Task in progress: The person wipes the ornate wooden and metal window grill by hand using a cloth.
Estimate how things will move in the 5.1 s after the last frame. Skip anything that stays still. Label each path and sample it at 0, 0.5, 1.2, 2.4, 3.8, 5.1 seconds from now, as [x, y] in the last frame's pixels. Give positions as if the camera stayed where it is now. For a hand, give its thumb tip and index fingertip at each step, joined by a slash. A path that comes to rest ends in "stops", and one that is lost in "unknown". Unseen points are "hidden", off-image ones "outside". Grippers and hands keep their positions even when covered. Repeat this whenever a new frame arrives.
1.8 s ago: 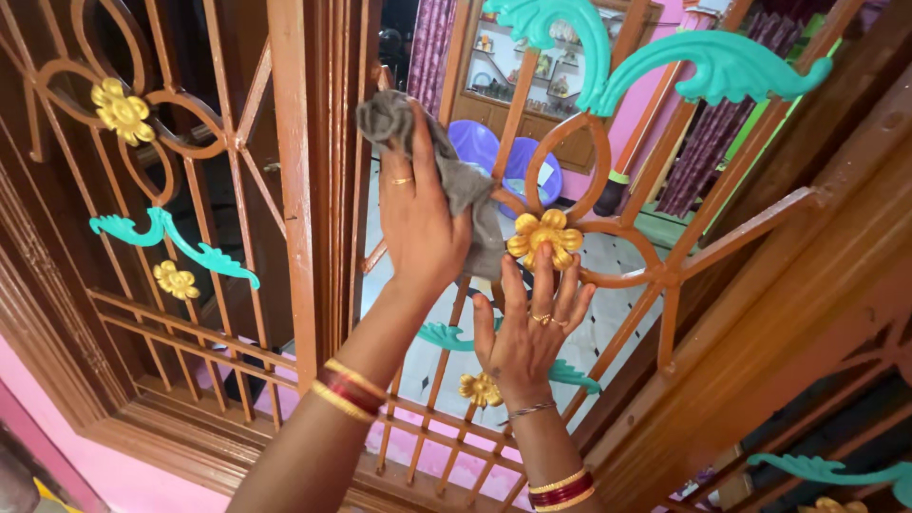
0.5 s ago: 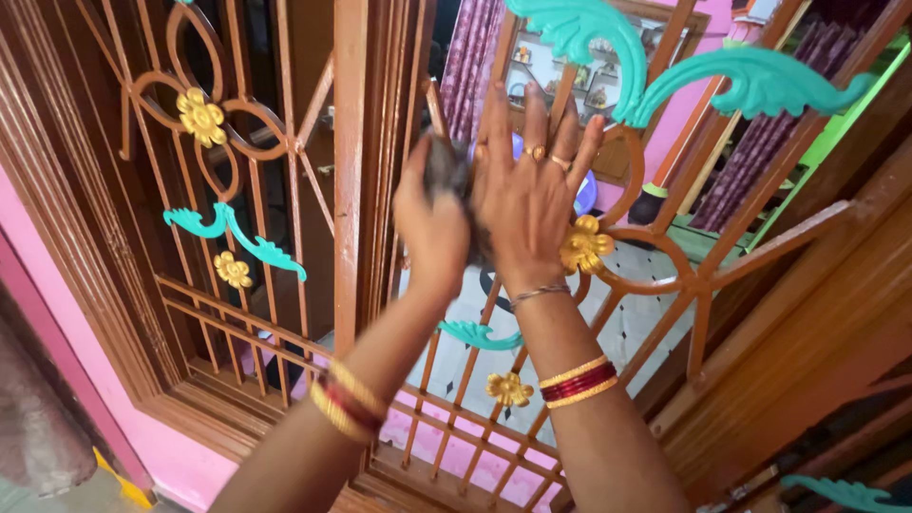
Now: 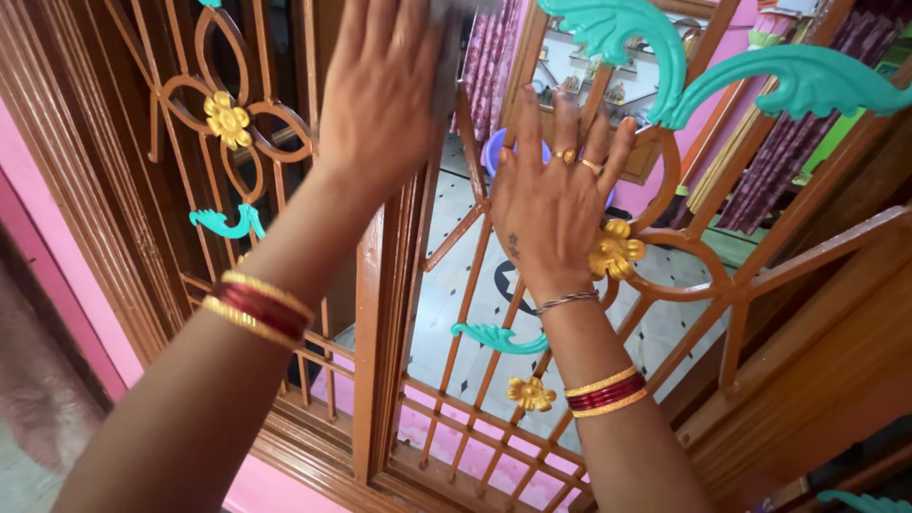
gray cleaning cloth: [449, 36] [415, 312] [420, 312] [412, 427] [820, 338] outside
left hand: [458, 87]/outside [392, 361]/[418, 317] [397, 357]/[407, 324] [395, 457]/[405, 424] [870, 444]/[877, 362] outside
right hand: [507, 149]/[530, 85] [503, 151]/[529, 89] [496, 155]/[519, 92] [485, 175]/[532, 110] [817, 462]/[892, 446] outside/[681, 509]

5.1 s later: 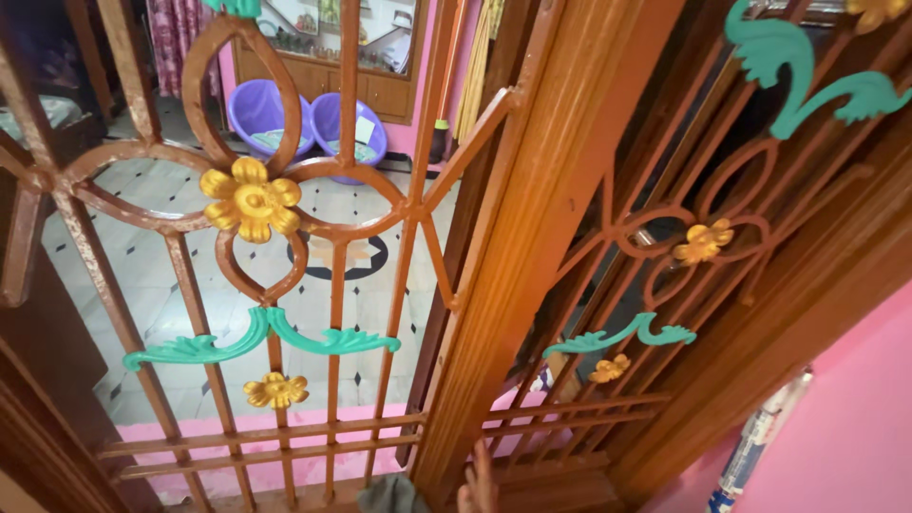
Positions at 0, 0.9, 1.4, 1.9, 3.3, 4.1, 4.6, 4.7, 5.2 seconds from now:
gray cleaning cloth: [390, 497] outside outside [536, 27] [447, 33] [341, 17] [308, 86] [277, 83] [271, 203]
left hand: [508, 477]/[495, 438] [279, 192]/[239, 92] [250, 192]/[210, 91] [246, 192]/[200, 99] [235, 194]/[190, 108] [239, 199]/[191, 109] [249, 206]/[178, 120] [248, 207]/[171, 122] [249, 191]/[121, 109]
right hand: [465, 458]/[478, 417] outside [446, 37]/outside [462, 79]/[475, 28] [456, 5]/[428, 1] [307, 14]/outside [275, 54]/[292, 30] [253, 75]/[273, 42] [294, 252]/[265, 176]

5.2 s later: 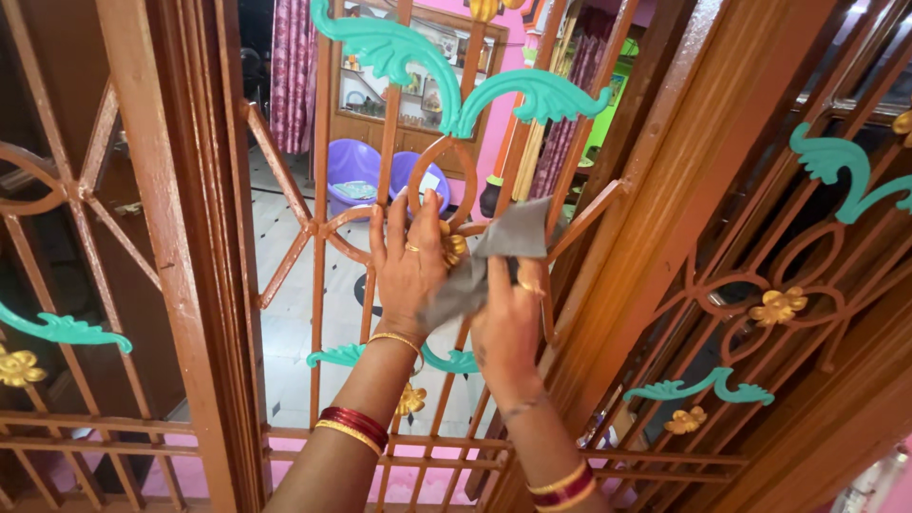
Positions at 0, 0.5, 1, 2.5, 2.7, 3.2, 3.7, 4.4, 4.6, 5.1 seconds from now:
gray cleaning cloth: [492, 254] [432, 132] [448, 71] [511, 31] [502, 49] [439, 241] [572, 243] [343, 166] [337, 206] [331, 328]
left hand: [465, 244]/[428, 195] [471, 258]/[425, 199] [463, 253]/[420, 197] [458, 249]/[432, 201] [458, 251]/[433, 202] [437, 312]/[419, 257] [370, 379]/[392, 340] [310, 197]/[271, 123] [315, 221]/[289, 144] [326, 217]/[291, 150]
right hand: [497, 287]/[496, 237] [446, 149]/[436, 59] [448, 38]/outside outside [563, 8]/outside [475, 258]/[459, 222] [572, 242]/[565, 242] [326, 178]/[345, 107] [333, 241]/[341, 192] [332, 363]/[340, 347]

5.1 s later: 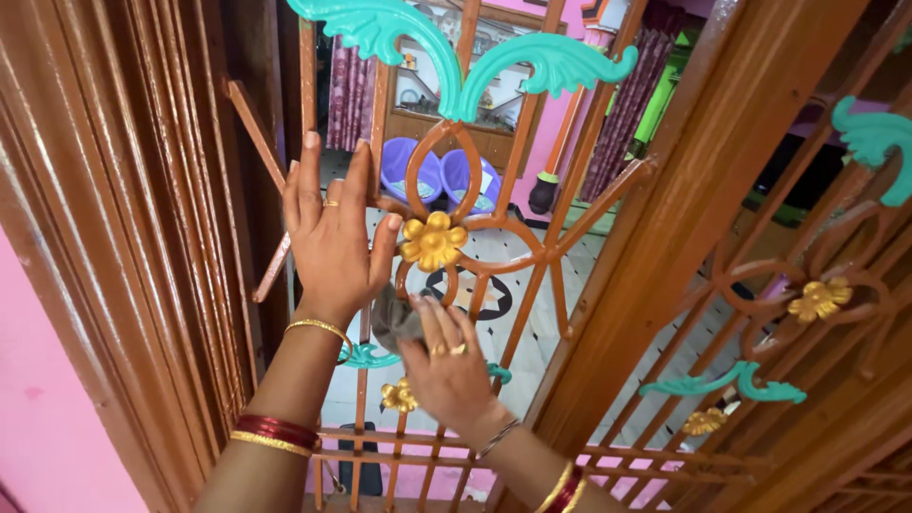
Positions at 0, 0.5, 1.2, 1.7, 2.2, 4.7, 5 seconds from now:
gray cleaning cloth: [398, 319] [457, 269] [483, 218] [426, 206] [439, 98] hidden outside
left hand: [394, 210]/[361, 144] [400, 212]/[359, 149] [389, 215]/[359, 152] [388, 219]/[358, 152] [367, 234]/[360, 163] [364, 234]/[360, 181] [363, 233]/[358, 179]
right hand: [400, 353]/[407, 338] [454, 278]/[465, 261] [486, 214]/[530, 159] [416, 271]/[409, 191] [385, 111]/outside unknown

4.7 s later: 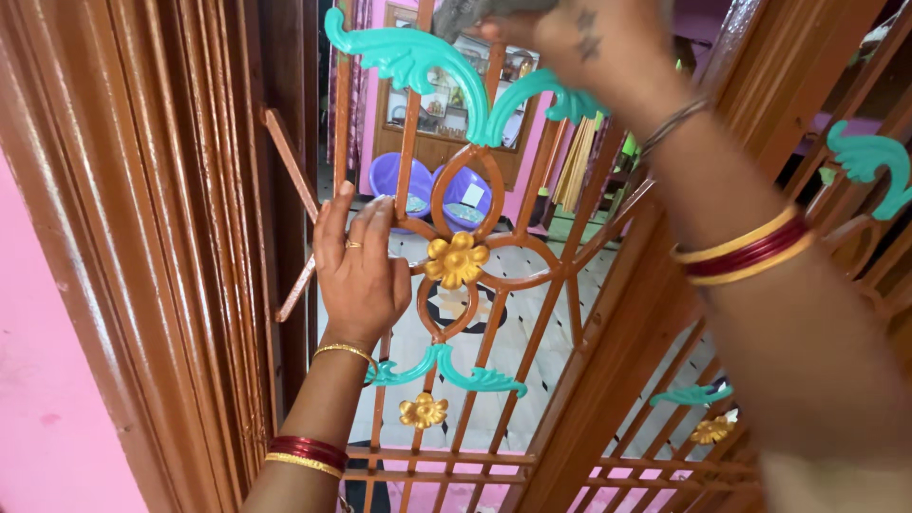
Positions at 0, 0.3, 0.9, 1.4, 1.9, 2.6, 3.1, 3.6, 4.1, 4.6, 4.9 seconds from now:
gray cleaning cloth: hidden [524, 17] [490, 161] [507, 104] [385, 208] [458, 336] [486, 286] [520, 293] [408, 174] [442, 251] [496, 242]
left hand: [389, 252]/[388, 202] [389, 251]/[386, 200] [393, 252]/[390, 206] [388, 252]/[385, 204] [376, 268]/[300, 237] [344, 317]/[321, 265] stops

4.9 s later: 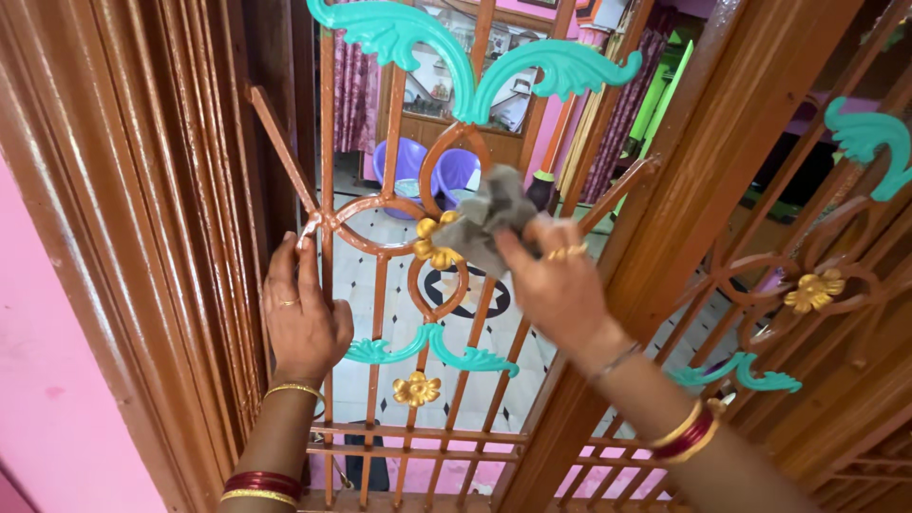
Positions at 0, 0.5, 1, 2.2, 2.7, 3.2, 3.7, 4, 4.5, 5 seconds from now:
gray cleaning cloth: [487, 219] [453, 335] [487, 282] [466, 272] [516, 265] [440, 367] [461, 444] [484, 306] [495, 269] [448, 318]
left hand: [331, 296]/[305, 239] [330, 297]/[307, 241] [329, 298]/[305, 240] [329, 299]/[304, 244] [327, 298]/[303, 242] [333, 297]/[309, 240] [478, 463]/[456, 434] [489, 344]/[479, 301] [522, 273]/[493, 259] [464, 358]/[485, 333]
right hand: [520, 263]/[496, 236] [445, 375]/[429, 320] [464, 278]/[474, 239] [456, 242]/[468, 224] [548, 235]/[558, 218] [461, 385]/[441, 353] [495, 429]/[474, 416] [518, 413]/[521, 363] [548, 372]/[570, 344] [526, 370]/[522, 348]

